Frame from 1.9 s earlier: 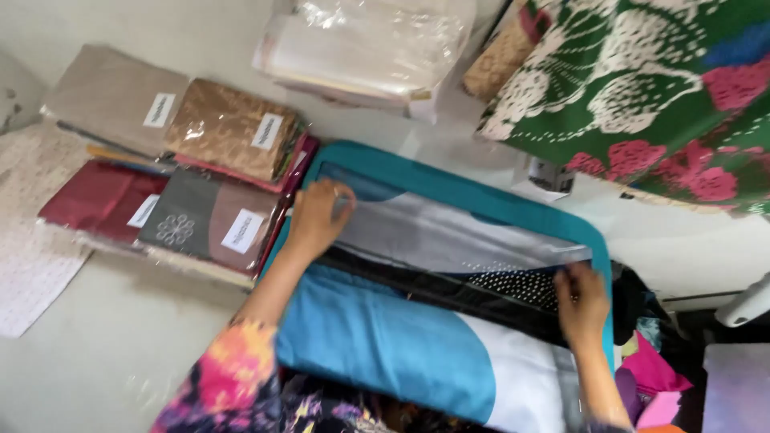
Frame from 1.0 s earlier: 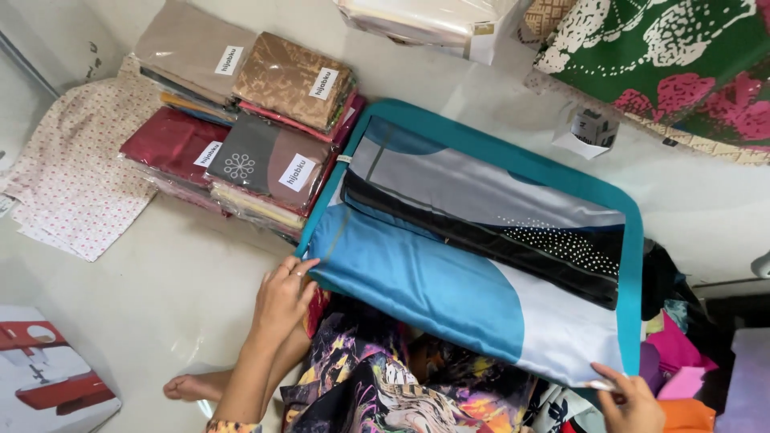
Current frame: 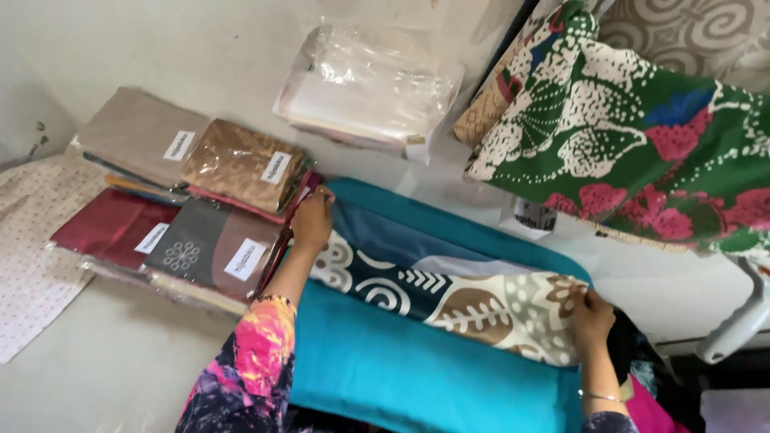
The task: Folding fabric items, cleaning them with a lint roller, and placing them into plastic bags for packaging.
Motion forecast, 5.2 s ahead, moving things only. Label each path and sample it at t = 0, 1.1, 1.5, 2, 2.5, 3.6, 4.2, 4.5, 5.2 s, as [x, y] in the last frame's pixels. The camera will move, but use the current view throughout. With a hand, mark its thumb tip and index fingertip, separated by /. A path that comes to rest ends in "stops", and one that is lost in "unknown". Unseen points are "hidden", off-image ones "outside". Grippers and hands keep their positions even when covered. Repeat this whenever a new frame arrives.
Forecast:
blue patterned satin scarf: [448, 289] [451, 295] [443, 311] [441, 313] [453, 318] [446, 322] [448, 312] [443, 314] [434, 308]
lint roller with grey handle: [756, 289] [756, 289] [756, 289] [756, 289] [756, 289] [380, 271] [445, 274] [470, 317] [564, 321]
left hand: [330, 197]/[332, 199] [322, 250]/[302, 242] [355, 284]/[346, 265] [394, 285]/[395, 261] [351, 244]/[352, 235] [341, 257]/[342, 229] [369, 276]/[359, 244] stops
right hand: [576, 286]/[577, 291] [580, 331]/[593, 340] [552, 343]/[573, 335] [441, 297]/[456, 269] [701, 354]/[696, 344] [388, 301]/[384, 269] [448, 299]/[454, 270] [473, 358]/[476, 327] [562, 341]/[571, 321]

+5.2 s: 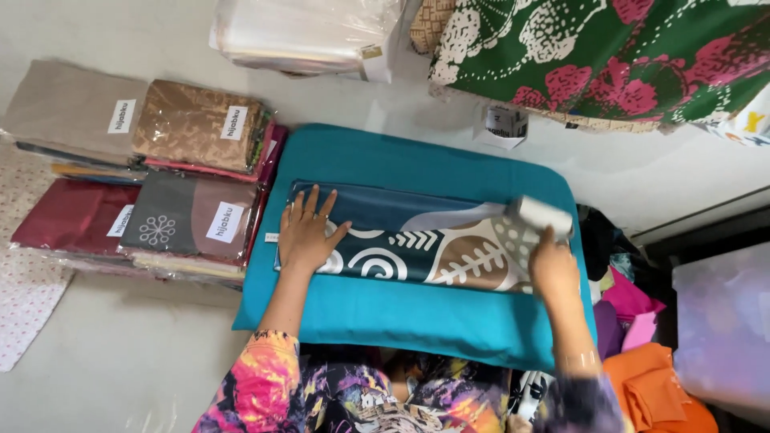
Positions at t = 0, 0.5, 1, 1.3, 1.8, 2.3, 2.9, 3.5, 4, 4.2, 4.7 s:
blue patterned satin scarf: [421, 241] [422, 243] [436, 241] [433, 243] [438, 241] [432, 242] stops
lint roller with grey handle: [545, 231] [546, 227] [386, 204] [337, 213] [405, 234] [492, 270] [548, 277] [551, 278] [475, 243] [480, 206] [372, 206]
left hand: [350, 221]/[334, 191] [349, 222]/[332, 193] [314, 205]/[316, 181] [298, 206]/[295, 177] [347, 222]/[335, 194] [350, 226]/[333, 195] [350, 225]/[333, 197] [351, 225]/[333, 196] [350, 225]/[333, 197] [349, 224]/[332, 197] [330, 213]/[328, 194]
right hand: [545, 249]/[552, 229] [543, 246]/[548, 228] [392, 223]/[389, 200] [352, 245]/[342, 213] [421, 268]/[411, 234] [502, 313]/[494, 271] [540, 311]/[549, 282] [540, 306]/[548, 282] [477, 283]/[476, 251] [486, 231]/[486, 205] [383, 235]/[375, 206]

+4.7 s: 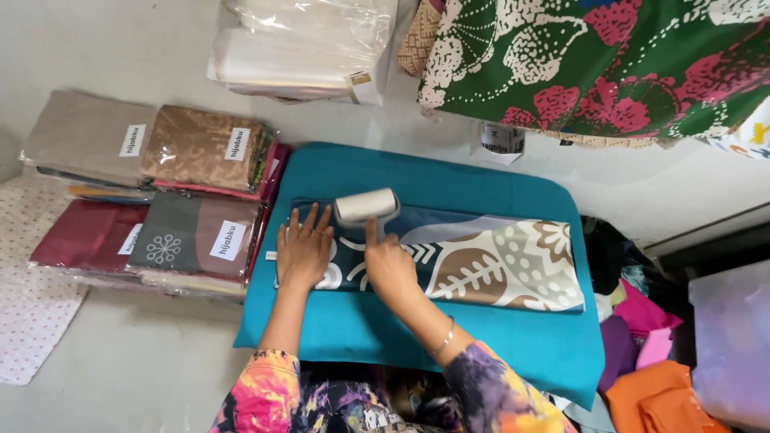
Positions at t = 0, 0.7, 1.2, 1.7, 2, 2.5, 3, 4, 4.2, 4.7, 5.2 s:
blue patterned satin scarf: [431, 255] [428, 254] [424, 254] [426, 254] [425, 252] [425, 259] [427, 264] [448, 257] stops
lint roller with grey handle: [369, 220] [520, 300] [564, 287] [710, 219] [757, 133] [739, 155] [739, 155] [739, 155] [739, 155] [739, 155] [557, 213]
left hand: [328, 227]/[327, 208] [342, 236]/[328, 207] [341, 237]/[325, 208] [341, 234]/[325, 207] [339, 212]/[342, 193] [330, 221]/[332, 210] [312, 229]/[314, 214] [328, 283]/[326, 278] [327, 280]/[326, 275] [366, 254]/[360, 235] [338, 239]/[338, 209]
right hand: [381, 249]/[373, 220] [525, 338]/[526, 302] [561, 309]/[567, 289] [691, 260]/[720, 236] [729, 168]/[763, 137] [537, 223]/[539, 195] [547, 249]/[544, 232] [582, 320]/[580, 311] [584, 314]/[584, 310] [727, 209]/outside [581, 277]/[566, 251]

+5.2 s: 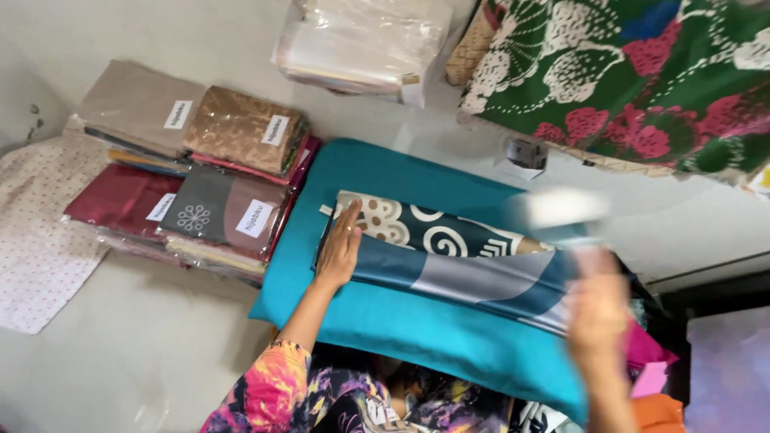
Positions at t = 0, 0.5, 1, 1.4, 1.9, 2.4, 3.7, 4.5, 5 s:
lint roller with grey handle: [571, 229] [381, 235] [468, 247] [563, 272] [581, 286] [589, 317] [519, 267] [561, 332] [494, 262]
left hand: [360, 229]/[361, 203] [353, 226]/[348, 195] [393, 253]/[381, 218] [395, 263]/[379, 217] [396, 267]/[379, 218] [396, 266]/[381, 218] [387, 249]/[370, 213] [391, 254]/[372, 214] [379, 239]/[369, 212]
right hand: [589, 290]/[576, 265] [398, 269]/[388, 237] [476, 279]/[477, 252] [561, 296]/[570, 279] [572, 315]/[586, 292] [569, 351]/[592, 327] [511, 299]/[524, 272] [548, 371]/[566, 344] [488, 305]/[499, 294]

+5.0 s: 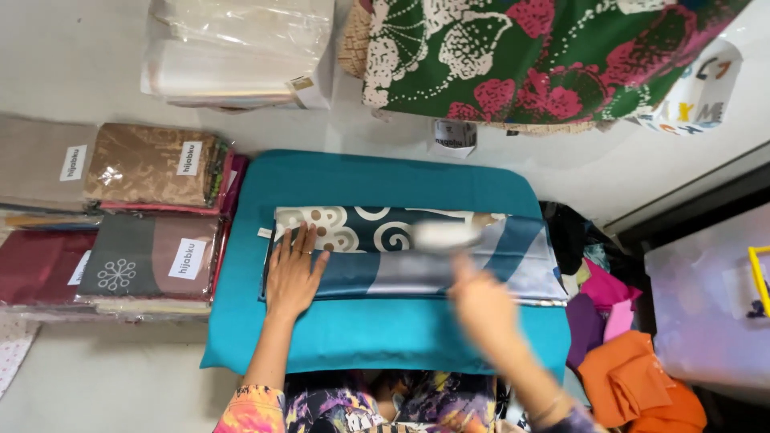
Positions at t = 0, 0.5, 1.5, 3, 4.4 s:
blue patterned satin scarf: [411, 255] [416, 255] [413, 254] [413, 254] [415, 283]
lint roller with grey handle: [449, 249] [348, 240] [524, 258] [669, 138] [669, 138]
left hand: [327, 253]/[312, 226] [314, 249]/[305, 223] [334, 258]/[312, 226] [268, 292]/[301, 270] [443, 301]/[437, 246]
right hand: [450, 294]/[459, 281] [370, 279]/[355, 243] [515, 294]/[529, 263] [535, 307]/[519, 287] [539, 326]/[544, 315]

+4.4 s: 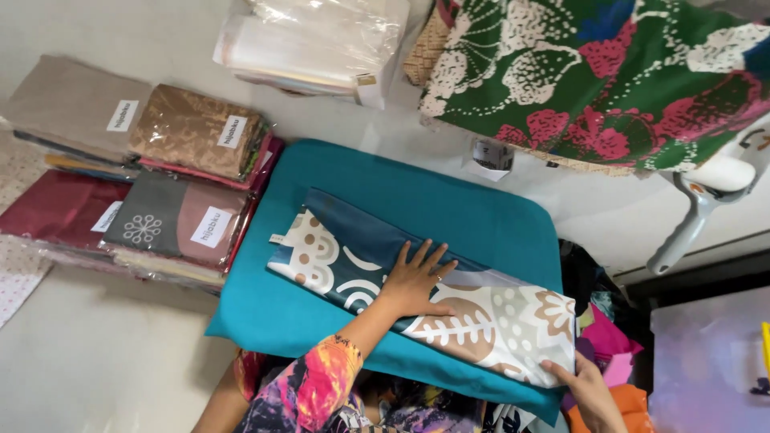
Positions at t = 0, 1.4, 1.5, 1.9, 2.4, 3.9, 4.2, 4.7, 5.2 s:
blue patterned satin scarf: [427, 292] [362, 262] [364, 263] [364, 263] [365, 265] [454, 282] [457, 265] [450, 261] [452, 259]
left hand: [454, 314]/[456, 260] [307, 230]/[300, 209] [304, 235]/[290, 218] [299, 255]/[287, 247] [303, 258]/[283, 249] [411, 316]/[415, 303] [418, 249]/[412, 256] [418, 237]/[410, 233] [418, 225]/[417, 214]
right hand: [544, 358]/[549, 349] [380, 272]/[382, 241] [379, 245]/[382, 217] [351, 215]/[358, 211] [361, 207]/[361, 215] [480, 345]/[474, 317] [491, 277]/[487, 286] [481, 247]/[480, 252] [484, 241]/[490, 244]

